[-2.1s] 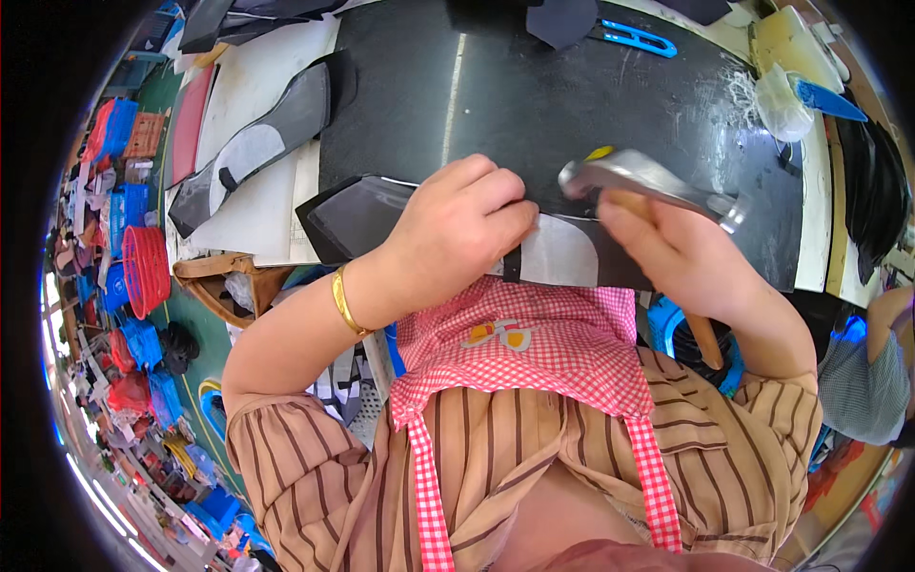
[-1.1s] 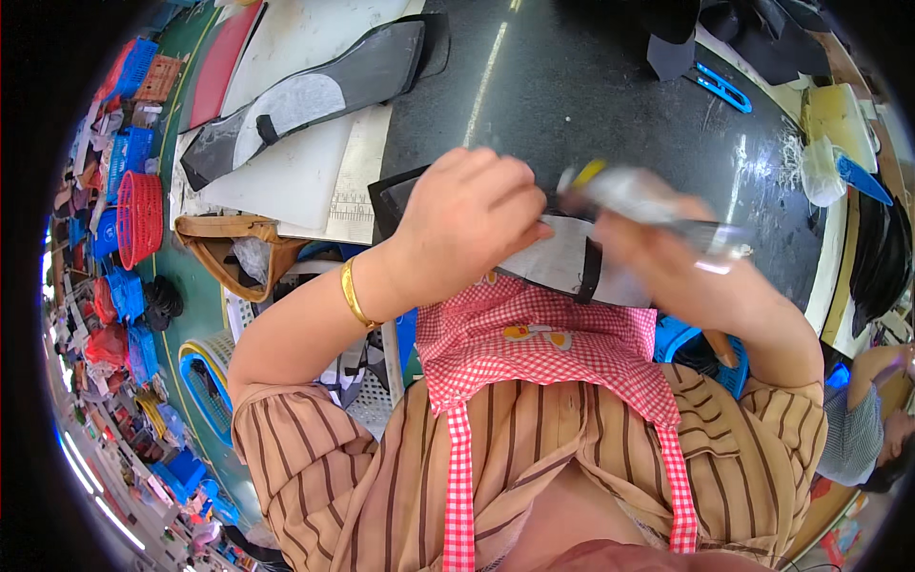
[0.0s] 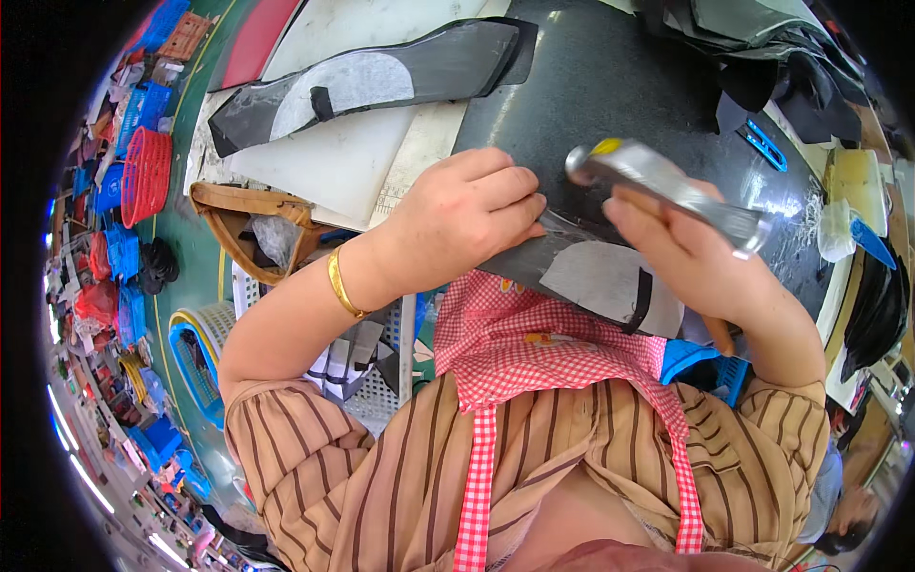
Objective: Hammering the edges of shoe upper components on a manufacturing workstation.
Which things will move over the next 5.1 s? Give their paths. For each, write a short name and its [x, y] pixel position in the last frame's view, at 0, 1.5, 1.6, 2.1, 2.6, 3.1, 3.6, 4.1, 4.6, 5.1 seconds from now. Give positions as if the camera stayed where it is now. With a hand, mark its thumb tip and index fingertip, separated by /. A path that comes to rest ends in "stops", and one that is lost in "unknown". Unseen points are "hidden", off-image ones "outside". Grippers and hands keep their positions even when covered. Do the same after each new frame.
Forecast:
steel hammer with wooden handle: [665, 197] [610, 159] [658, 157] [739, 194] [757, 233] [829, 177] [829, 57] hidden hidden [802, 122]
grey shoe upper with white patch and black strip: [626, 289] [616, 274] [606, 270] [323, 356] hidden hidden hidden hidden hidden hidden
grey shoe upper with plain white patch: hidden hidden hidden hidden hidden hidden outside hidden hidden [774, 323]
grey shoe upper with white patch and black strip: hidden hidden hidden hidden hidden hidden hidden outside [819, 49] hidden
left hand: [522, 230]/[536, 204] [509, 210]/[507, 176] [511, 222]/[505, 191] [296, 416]/[289, 410] [420, 124]/[417, 109] [782, 16]/[769, 1] [809, 28]/[800, 22] unknown
right hand: [611, 214]/[611, 192] [576, 190]/[579, 184] [621, 176]/[610, 176] [734, 205]/[714, 198] [741, 233]/[726, 229] [808, 172]/[803, 175] [830, 74]/[834, 66] unknown

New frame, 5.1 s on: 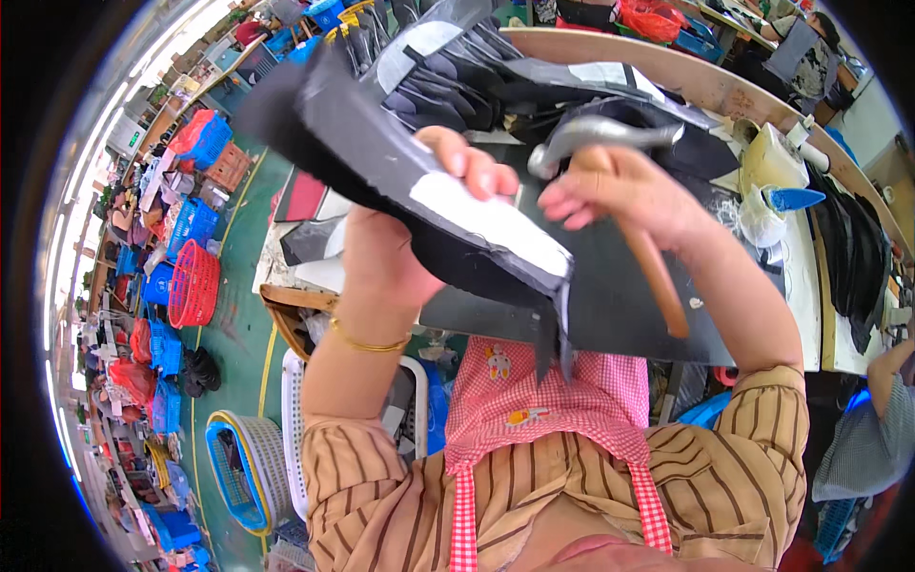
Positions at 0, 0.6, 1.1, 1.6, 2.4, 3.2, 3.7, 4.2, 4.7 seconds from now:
steel hammer with wooden handle: [598, 150] [682, 309] [721, 346] [720, 325] [693, 323] [659, 341] [654, 326] [624, 337] [611, 319]
grey shoe upper with plain white patch: [465, 222] [551, 334] [572, 353] [591, 362] [588, 366] [591, 366] [575, 363] [560, 362] [547, 354]
left hand: [380, 151]/[448, 169] [512, 258]/[528, 251] [643, 307]/[648, 306] [630, 330]/[641, 321] [616, 333]/[628, 320] [599, 345]/[610, 333] [575, 346]/[582, 331] [554, 346]/[559, 329] [522, 349]/[531, 329]
right hand: [560, 180]/[551, 184] [655, 337]/[663, 315] [691, 350]/[698, 336] [688, 333]/[688, 320] [666, 335]/[680, 327] [641, 344]/[655, 338] [627, 343]/[643, 337] [596, 352]/[609, 342] [581, 341]/[596, 329]

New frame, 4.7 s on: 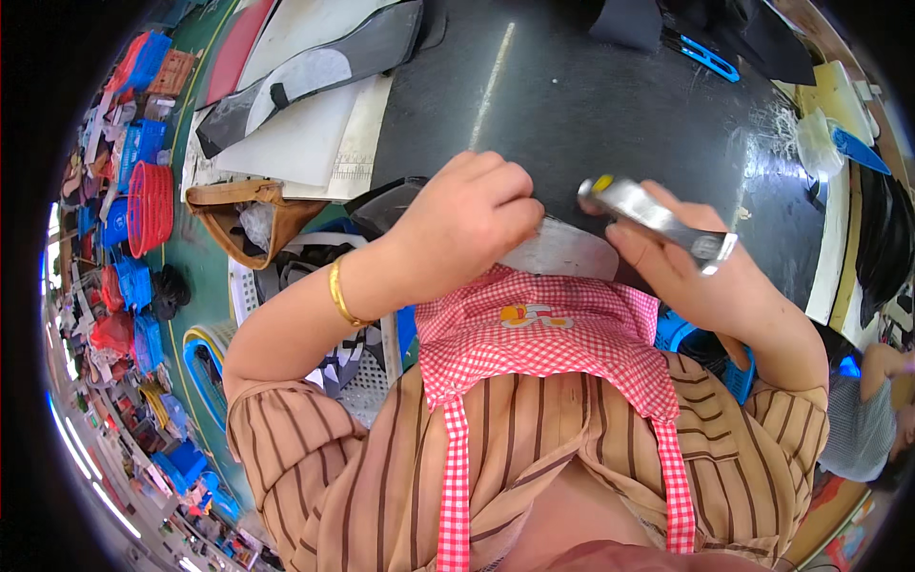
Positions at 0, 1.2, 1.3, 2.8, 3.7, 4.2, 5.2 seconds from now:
steel hammer with wooden handle: [655, 219] [642, 157] [606, 177] [490, 148] [451, 144] outside outside
grey shoe upper with plain white patch: [555, 250] [549, 241] [546, 241] [512, 240] [502, 223] [327, 274] hidden
left hand: [518, 239]/[534, 213] [497, 218]/[502, 192] [496, 217]/[499, 190] [418, 199]/[409, 167] [425, 185]/[402, 150] [286, 365]/[273, 357] outside
right hand: [610, 244]/[630, 227] [555, 211]/[561, 190] [549, 211]/[556, 189] [452, 188]/[465, 175] [430, 183]/[428, 156] outside/[563, 10] outside

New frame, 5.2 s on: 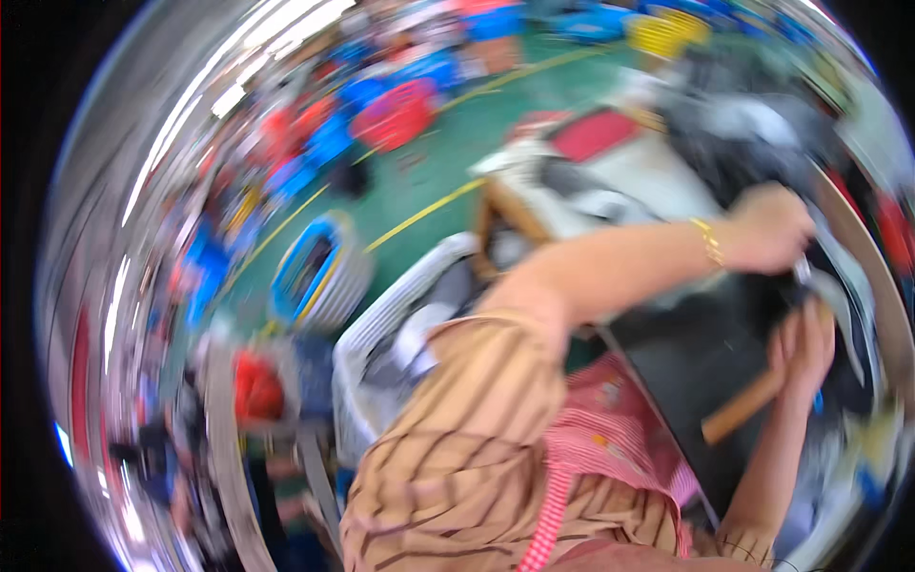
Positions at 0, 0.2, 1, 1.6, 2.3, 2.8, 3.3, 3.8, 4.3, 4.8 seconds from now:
steel hammer with wooden handle: [815, 307] [893, 341] [847, 309] [879, 332] [780, 496] [760, 502] [772, 485] [774, 478] [769, 469] [759, 468]
grey shoe upper with white patch and black strip: hidden [855, 287] [860, 304] [807, 55] [702, 422] [706, 435] [710, 443] [706, 443] [697, 433] [698, 432]
left hand: [796, 246]/[796, 245] [837, 266]/[845, 262] [826, 228]/[831, 226] unknown
right hand: [809, 303]/[805, 294] [884, 323]/[881, 326] [836, 304]/[834, 283] [867, 310]/[865, 311] [761, 490]/[755, 484] [742, 498]/[746, 485] [756, 478]/[756, 468] [758, 469]/[756, 461] [755, 460]/[752, 459] [743, 461]/[739, 462]

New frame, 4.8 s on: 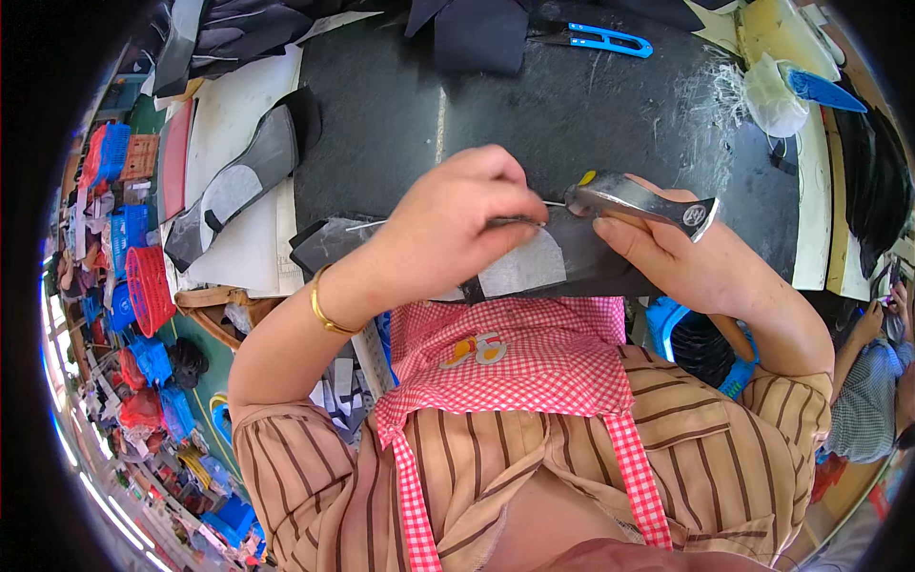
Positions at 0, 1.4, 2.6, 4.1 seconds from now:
steel hammer with wooden handle: [640, 204] [620, 220] [539, 231] [422, 221]
grey shoe upper with white patch and black strip: [493, 275] [488, 279] [461, 282] [435, 285]
left hand: [523, 229]/[531, 209] [490, 258]/[502, 231] [441, 266]/[441, 245] [370, 283]/[361, 253]
right hand: [603, 226]/[605, 220] [576, 247]/[582, 224] [490, 267]/[502, 243] [398, 270]/[397, 243]

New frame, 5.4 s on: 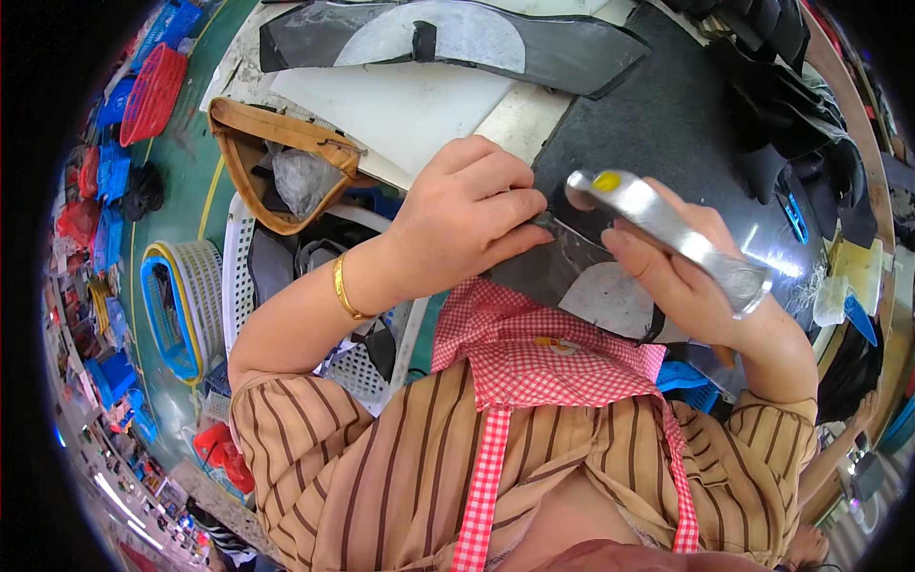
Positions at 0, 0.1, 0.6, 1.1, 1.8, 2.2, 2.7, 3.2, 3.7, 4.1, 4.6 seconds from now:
steel hammer with wooden handle: [665, 232] [630, 254] [653, 202] [813, 230] [819, 222] [904, 273] [878, 209] [872, 202] [853, 134] [858, 114] [809, 33]
grey shoe upper with white patch and black strip: [636, 305] [623, 311] [634, 301] [569, 340] [344, 365] hidden hidden hidden hidden hidden hidden
black shoe upper piece: hidden hidden hidden hidden hidden [861, 171] hidden hidden hidden [750, 0] [683, 78]
bunch of black shoe upper pieces: [793, 129] [793, 129] [793, 129] [793, 129] [793, 129] [793, 129] [783, 134] [798, 125] [722, 109] [773, 54] [822, 123]
left hand: [523, 237]/[540, 201] [527, 239]/[541, 203] [528, 233]/[531, 211] [449, 303]/[440, 300] [280, 185]/[277, 156] [863, 169]/[870, 161] unknown
right hand: [599, 252]/[619, 229] [585, 268]/[607, 243] [589, 224]/[604, 205] [812, 249]/[783, 214] [809, 215]/[784, 203] [908, 257]/[897, 247] [874, 186]/[864, 176] [872, 174]/[866, 169] [839, 123]/[847, 131] [830, 80]/[834, 88] outside/[773, 9]

